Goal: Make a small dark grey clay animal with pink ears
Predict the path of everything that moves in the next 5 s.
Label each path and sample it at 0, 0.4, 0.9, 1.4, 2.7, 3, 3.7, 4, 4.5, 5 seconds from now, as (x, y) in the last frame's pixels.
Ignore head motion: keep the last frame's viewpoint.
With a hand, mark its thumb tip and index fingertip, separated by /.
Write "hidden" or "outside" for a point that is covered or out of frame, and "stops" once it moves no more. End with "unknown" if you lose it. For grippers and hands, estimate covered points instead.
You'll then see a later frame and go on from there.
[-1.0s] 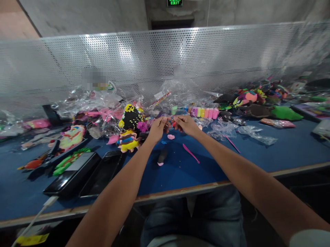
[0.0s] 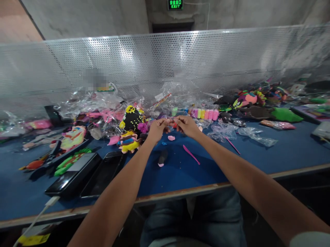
small pink clay piece: (171, 121) (169, 121) (170, 119) (169, 120) (172, 121) (171, 122) (174, 127) (170, 122) (174, 126) (204, 168)
left hand: (172, 119)/(173, 122) (171, 118)/(169, 126) (171, 118)/(176, 120) (169, 116)/(166, 130) (173, 119)/(173, 128) (173, 120)/(169, 133) (178, 127)/(173, 132) (172, 120)/(165, 134) (174, 126)/(176, 125) (202, 165)/(199, 169)
right hand: (173, 119)/(174, 125) (172, 120)/(173, 125) (174, 119)/(173, 117) (174, 119)/(173, 120) (175, 120)/(174, 120) (175, 120)/(174, 121) (175, 120)/(174, 122) (174, 120)/(173, 123) (184, 148)/(190, 148) (199, 150)/(195, 150)

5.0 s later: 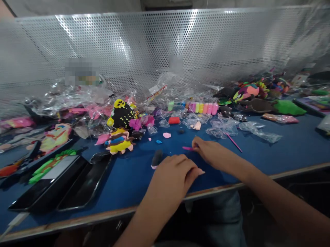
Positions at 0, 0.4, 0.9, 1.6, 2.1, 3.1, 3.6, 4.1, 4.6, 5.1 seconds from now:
pink plastic sculpting knife: (192, 149) (206, 164) (198, 177) (198, 176) (197, 176) (205, 160) (204, 160) (205, 161) (201, 180) (199, 181)
small pink clay piece: (203, 172) (193, 176) (193, 176) (193, 176) (193, 176) (193, 175) (192, 174) (190, 174) (193, 177) (193, 177)
left hand: (201, 169)/(198, 174) (189, 181)/(192, 167) (185, 183)/(187, 184) (183, 184)/(190, 181) (183, 184)/(190, 182) (181, 185)/(195, 176) (187, 194)/(199, 178) (190, 197)/(198, 174) (185, 195)/(191, 178) (184, 194)/(194, 175)
right hand: (197, 149)/(193, 149) (210, 167)/(199, 163) (210, 184)/(195, 174) (210, 183)/(194, 174) (207, 181)/(195, 174) (210, 163)/(202, 157) (211, 163)/(202, 157) (214, 163)/(204, 157) (211, 187)/(200, 175) (207, 190)/(198, 176)

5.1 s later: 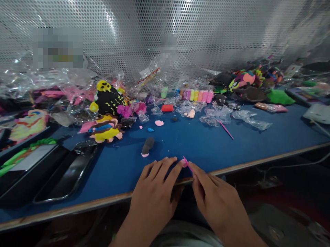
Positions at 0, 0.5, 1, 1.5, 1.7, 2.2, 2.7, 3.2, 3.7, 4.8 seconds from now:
pink plastic sculpting knife: (190, 167) (188, 163) (185, 162) (191, 153) (189, 157) (189, 159) (188, 160) (197, 153) (202, 162) (201, 145)
left hand: (174, 181)/(184, 163) (174, 180)/(185, 162) (175, 179)/(181, 162) (174, 181)/(181, 165) (176, 181)/(183, 166) (174, 180)/(180, 168) (175, 180)/(184, 164) (173, 181)/(181, 168) (184, 182)/(186, 157) (179, 151)/(186, 149)
right hand: (197, 176)/(188, 163) (198, 175)/(186, 161) (200, 176)/(187, 162) (196, 157)/(191, 151) (197, 156)/(193, 158) (196, 157)/(191, 160) (196, 159)/(190, 161) (205, 154)/(200, 156) (206, 163)/(201, 163) (206, 147)/(203, 149)

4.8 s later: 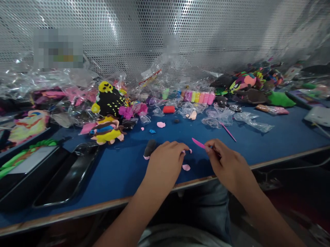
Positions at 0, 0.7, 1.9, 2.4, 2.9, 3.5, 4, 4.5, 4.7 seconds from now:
pink plastic sculpting knife: (204, 147) (203, 153) (193, 172) (190, 168) (192, 170) (198, 157) (191, 166) stops
left hand: (182, 153)/(189, 151) (175, 161)/(187, 150) (172, 172)/(186, 166) (172, 173)/(186, 167) (175, 170)/(182, 163) (174, 170)/(181, 168) (172, 170)/(177, 171) (169, 172)/(183, 166) (170, 171)/(182, 164)
right hand: (209, 149)/(206, 151) (207, 154)/(203, 153) (198, 175)/(190, 168) (197, 175)/(190, 169) (199, 178)/(192, 170) (205, 162)/(202, 164) (199, 162)/(196, 166) (202, 162)/(194, 164) (202, 163)/(194, 166)

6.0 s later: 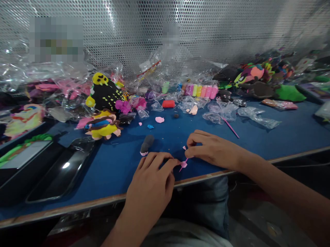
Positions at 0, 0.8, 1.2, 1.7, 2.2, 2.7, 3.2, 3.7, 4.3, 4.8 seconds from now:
pink plastic sculpting knife: (186, 161) (190, 165) (193, 154) (198, 162) (187, 161) (188, 159) (190, 165) (191, 159) (197, 137) (196, 135)
left hand: (166, 169)/(178, 163) (167, 169)/(181, 164) (167, 168)/(181, 161) (167, 169)/(182, 161) (168, 168)/(179, 158) (167, 168)/(178, 160) (169, 167)/(185, 162) (168, 167)/(184, 158) (189, 158)/(189, 150) (174, 152)/(179, 147)
right hand: (191, 151)/(188, 158) (199, 154)/(192, 162) (201, 148)/(197, 152) (205, 162)/(201, 164) (195, 159)/(191, 161) (198, 158)/(194, 160) (197, 161)/(195, 163) (197, 154)/(194, 158) (200, 137)/(201, 142) (193, 138)/(189, 136)

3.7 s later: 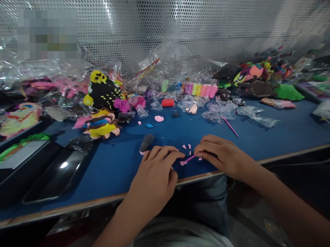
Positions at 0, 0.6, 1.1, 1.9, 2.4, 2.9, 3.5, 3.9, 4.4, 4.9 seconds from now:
pink plastic sculpting knife: (191, 158) (197, 136) (196, 134) (193, 144) (197, 144) (198, 145) (193, 139) (204, 135) (200, 154) (187, 159)
pink clay trimmings: (189, 146) (189, 146) (189, 146) (191, 148) (192, 149) (193, 148) (188, 142) (197, 140) stops
left hand: (168, 166)/(184, 157) (189, 157)/(189, 149) (173, 151)/(179, 146) (173, 157)/(180, 153) (174, 157)/(180, 154) (174, 157)/(179, 155) (171, 157)/(178, 156) (174, 162)/(187, 162) (173, 163)/(188, 161) (172, 167)/(186, 171)
right hand: (197, 152)/(194, 157) (200, 136)/(200, 141) (193, 137)/(189, 135) (188, 148)/(184, 144) (192, 150)/(189, 140) (194, 148)/(199, 151) (193, 139)/(189, 142) (206, 137)/(202, 137) (206, 156)/(201, 156) (194, 156)/(190, 159)

